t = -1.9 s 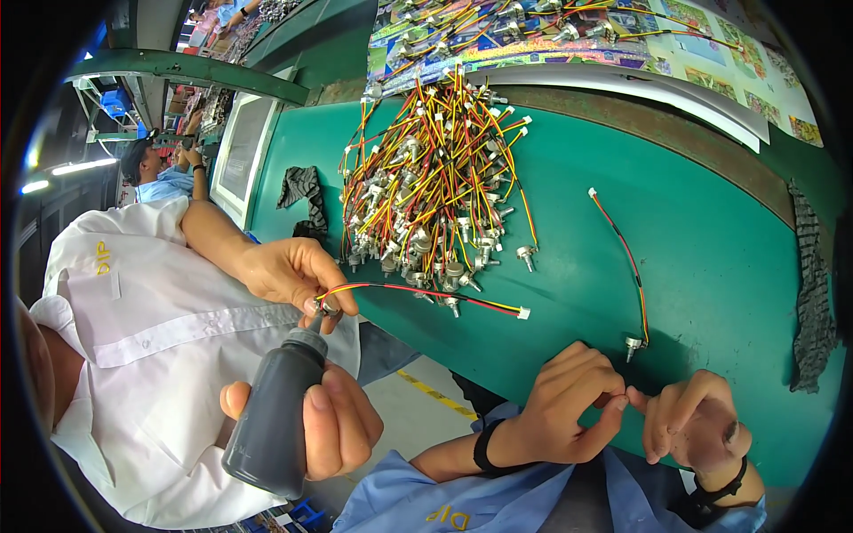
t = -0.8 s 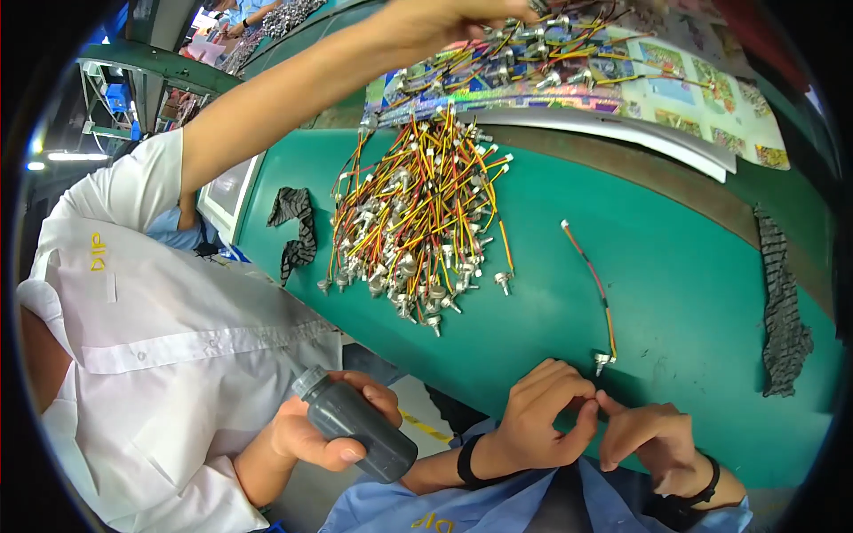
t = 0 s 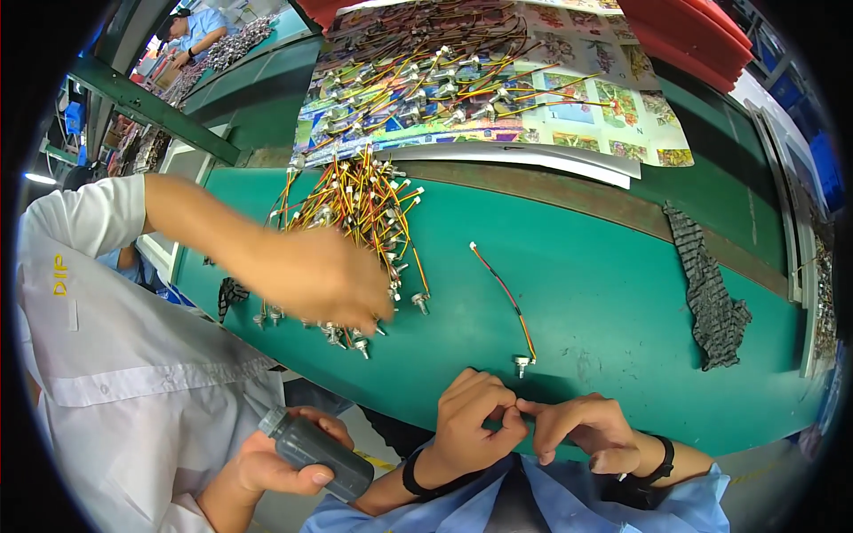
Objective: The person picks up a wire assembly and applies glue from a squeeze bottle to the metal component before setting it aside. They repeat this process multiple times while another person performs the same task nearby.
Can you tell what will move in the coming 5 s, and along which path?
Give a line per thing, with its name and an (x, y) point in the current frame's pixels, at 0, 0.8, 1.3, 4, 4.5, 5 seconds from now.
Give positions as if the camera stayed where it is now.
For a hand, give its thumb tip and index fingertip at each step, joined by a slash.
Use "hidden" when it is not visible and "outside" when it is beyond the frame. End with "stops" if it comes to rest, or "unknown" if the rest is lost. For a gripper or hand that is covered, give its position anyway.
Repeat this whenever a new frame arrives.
right hand: (595, 469)/(545, 451) (606, 455)/(559, 441) stops

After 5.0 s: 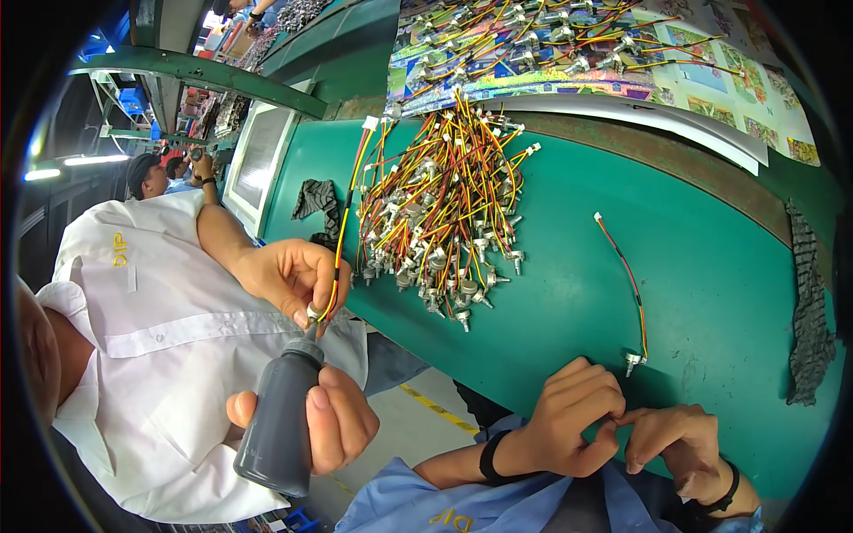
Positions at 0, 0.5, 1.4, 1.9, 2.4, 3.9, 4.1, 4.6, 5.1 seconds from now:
left hand: (601, 423)/(609, 414) (600, 424)/(610, 414) (602, 423)/(610, 415) (601, 424)/(609, 416) (604, 424)/(610, 416) (630, 428)/(619, 422) (631, 430)/(616, 424) (629, 432)/(605, 428) (635, 420)/(622, 415)

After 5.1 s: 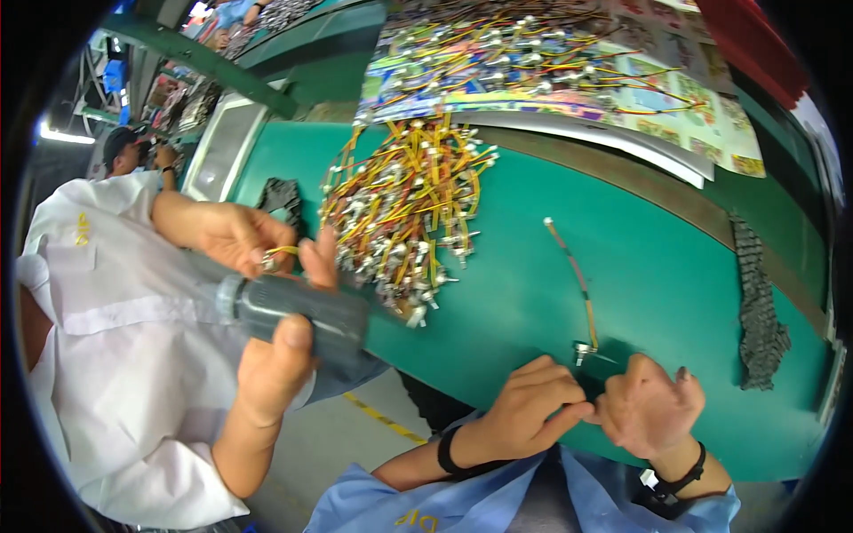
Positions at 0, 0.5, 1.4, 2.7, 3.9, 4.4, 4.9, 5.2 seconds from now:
left hand: (588, 406)/(575, 402) (586, 411)/(593, 405) (591, 430)/(591, 417) (590, 425)/(599, 410) stops
right hand: (688, 365)/(631, 399) (691, 346)/(643, 379) (685, 368)/(630, 405) unknown

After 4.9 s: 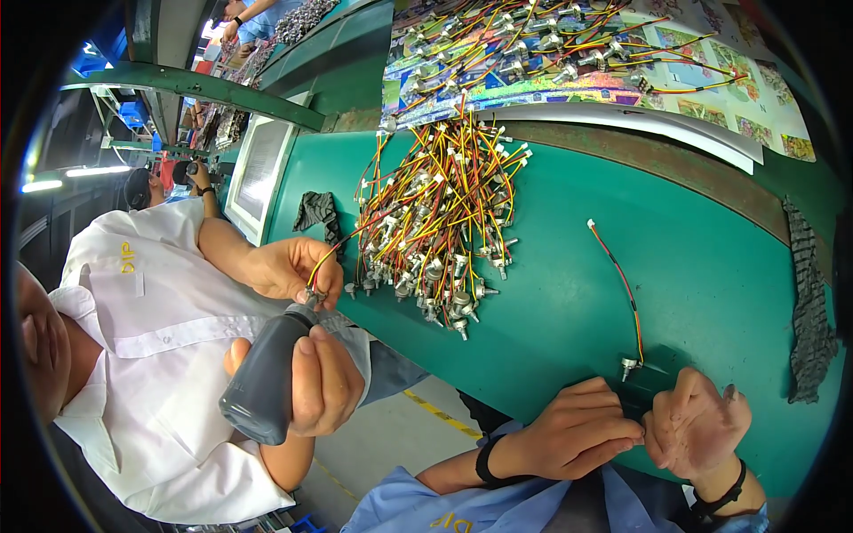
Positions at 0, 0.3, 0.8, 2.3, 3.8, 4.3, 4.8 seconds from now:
left hand: (629, 442)/(640, 429) (627, 440)/(635, 428) (629, 436)/(638, 425) (630, 439)/(628, 432) (630, 442)/(628, 436) (626, 453)/(610, 445) (611, 443)/(582, 442)
right hand: (736, 376)/(678, 417) (733, 376)/(678, 415) (734, 374)/(680, 412) (729, 373)/(675, 409) (731, 375)/(675, 410) (724, 384)/(667, 422) (653, 417)/(654, 407)

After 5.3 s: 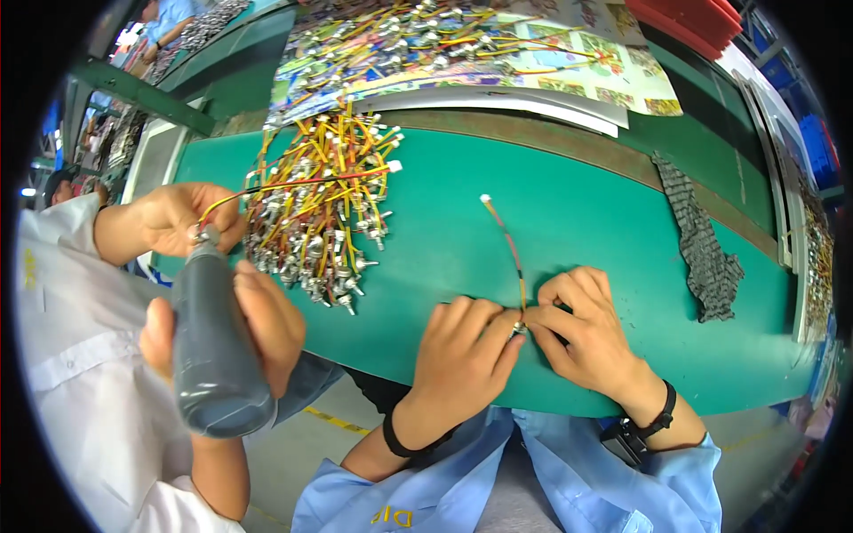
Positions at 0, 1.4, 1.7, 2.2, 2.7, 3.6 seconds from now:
potentiometer with red and yellow wires: (518, 270) (527, 278) (518, 280) (505, 280) (505, 278) (496, 274)
left hand: (517, 337)/(515, 315) (514, 349)/(515, 334) (514, 348)/(514, 337) (511, 347)/(511, 336) (516, 352)/(512, 341) (518, 354)/(511, 346)
right hand: (541, 325)/(534, 317) (577, 332)/(579, 320) (570, 331)/(574, 320) (572, 333)/(575, 323) (581, 328)/(584, 320) (581, 323)/(575, 313)

